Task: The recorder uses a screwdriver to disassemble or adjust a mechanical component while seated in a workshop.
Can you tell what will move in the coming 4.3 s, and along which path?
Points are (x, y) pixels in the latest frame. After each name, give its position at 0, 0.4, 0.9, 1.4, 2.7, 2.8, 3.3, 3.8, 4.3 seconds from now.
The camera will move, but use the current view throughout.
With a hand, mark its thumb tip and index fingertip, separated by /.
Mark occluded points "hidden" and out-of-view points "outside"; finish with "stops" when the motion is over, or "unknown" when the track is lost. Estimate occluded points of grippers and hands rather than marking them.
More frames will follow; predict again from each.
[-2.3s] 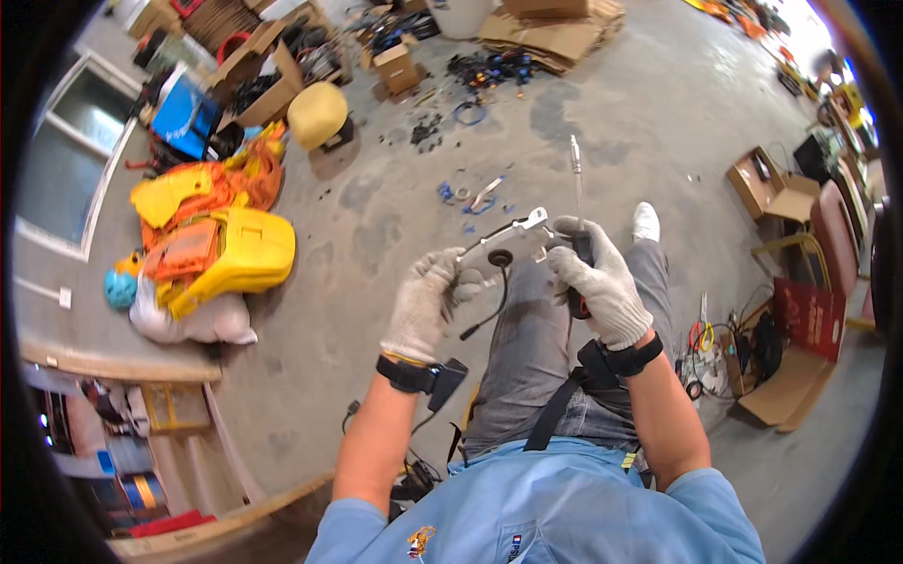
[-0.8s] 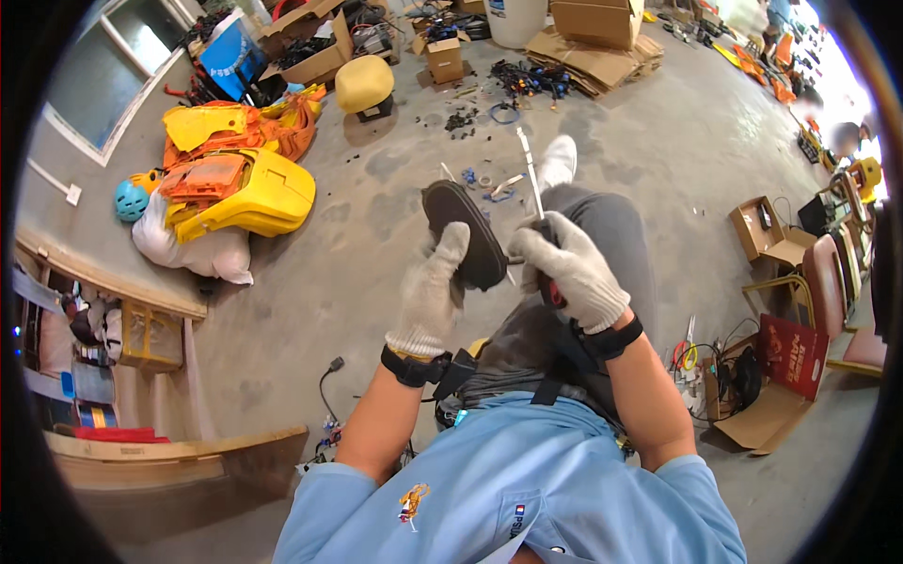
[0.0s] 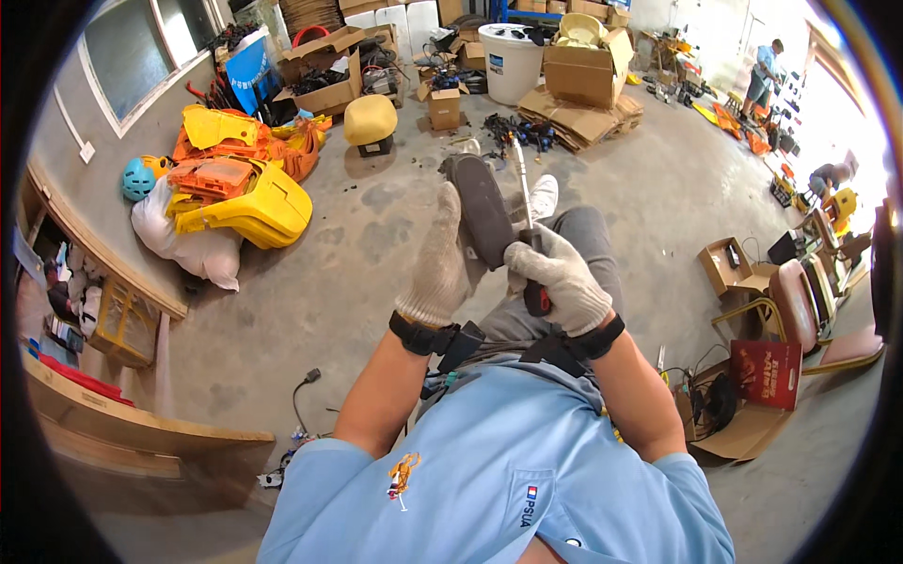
black oval component with metal bracket: (480, 211) (458, 212) (432, 219) (434, 237) (460, 254) (458, 255) (443, 252) (447, 251) (450, 247)
screwdriver with red and black handle: (529, 226) (530, 219) (544, 239) (529, 235) (531, 241) (531, 241) (518, 260) (518, 267) (519, 267)
left hand: (444, 186)/(492, 171) (417, 185)/(467, 176) (387, 194)/(441, 181) (400, 213)/(453, 215) (432, 225)/(468, 234) (431, 226)/(467, 235) (418, 228)/(448, 234) (425, 228)/(448, 234) (435, 228)/(449, 220)
right hand: (512, 247)/(506, 239) (509, 238)/(508, 233) (542, 239)/(531, 236) (551, 253)/(540, 232) (562, 255)/(545, 241) (563, 256)/(546, 242) (558, 276)/(542, 260) (561, 278)/(546, 263) (563, 275)/(548, 265)

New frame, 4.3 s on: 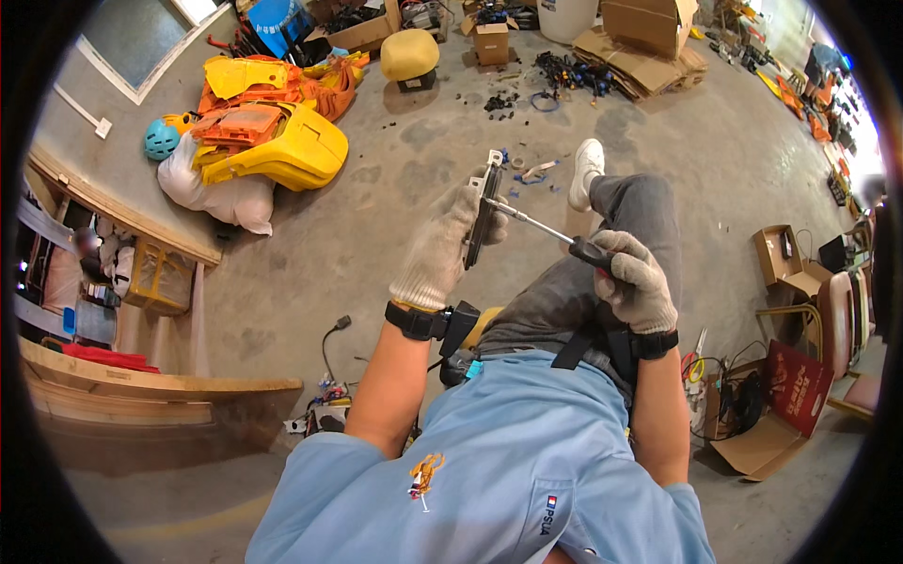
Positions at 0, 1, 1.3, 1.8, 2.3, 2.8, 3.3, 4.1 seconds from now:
black oval component with metal bracket: (484, 210) (598, 260) (583, 268) (580, 261) (579, 261) (572, 257) (576, 259) (579, 261)
screwdriver with red and black handle: (564, 240) (645, 343) (655, 327) (656, 312) stops
left hand: (466, 189)/(485, 177) (600, 246)/(604, 219) (585, 247)/(594, 231) (583, 236)/(591, 226) (583, 238)/(591, 230) (575, 231)/(584, 222) (581, 233)/(588, 226) (583, 236)/(589, 228)
right hand: (615, 257)/(598, 240) (688, 371)/(665, 362) (701, 358)/(694, 340) (706, 345)/(706, 319) (710, 341)/(705, 322) (700, 341)/(695, 321) (710, 336)/(698, 319) (709, 342)/(703, 322)

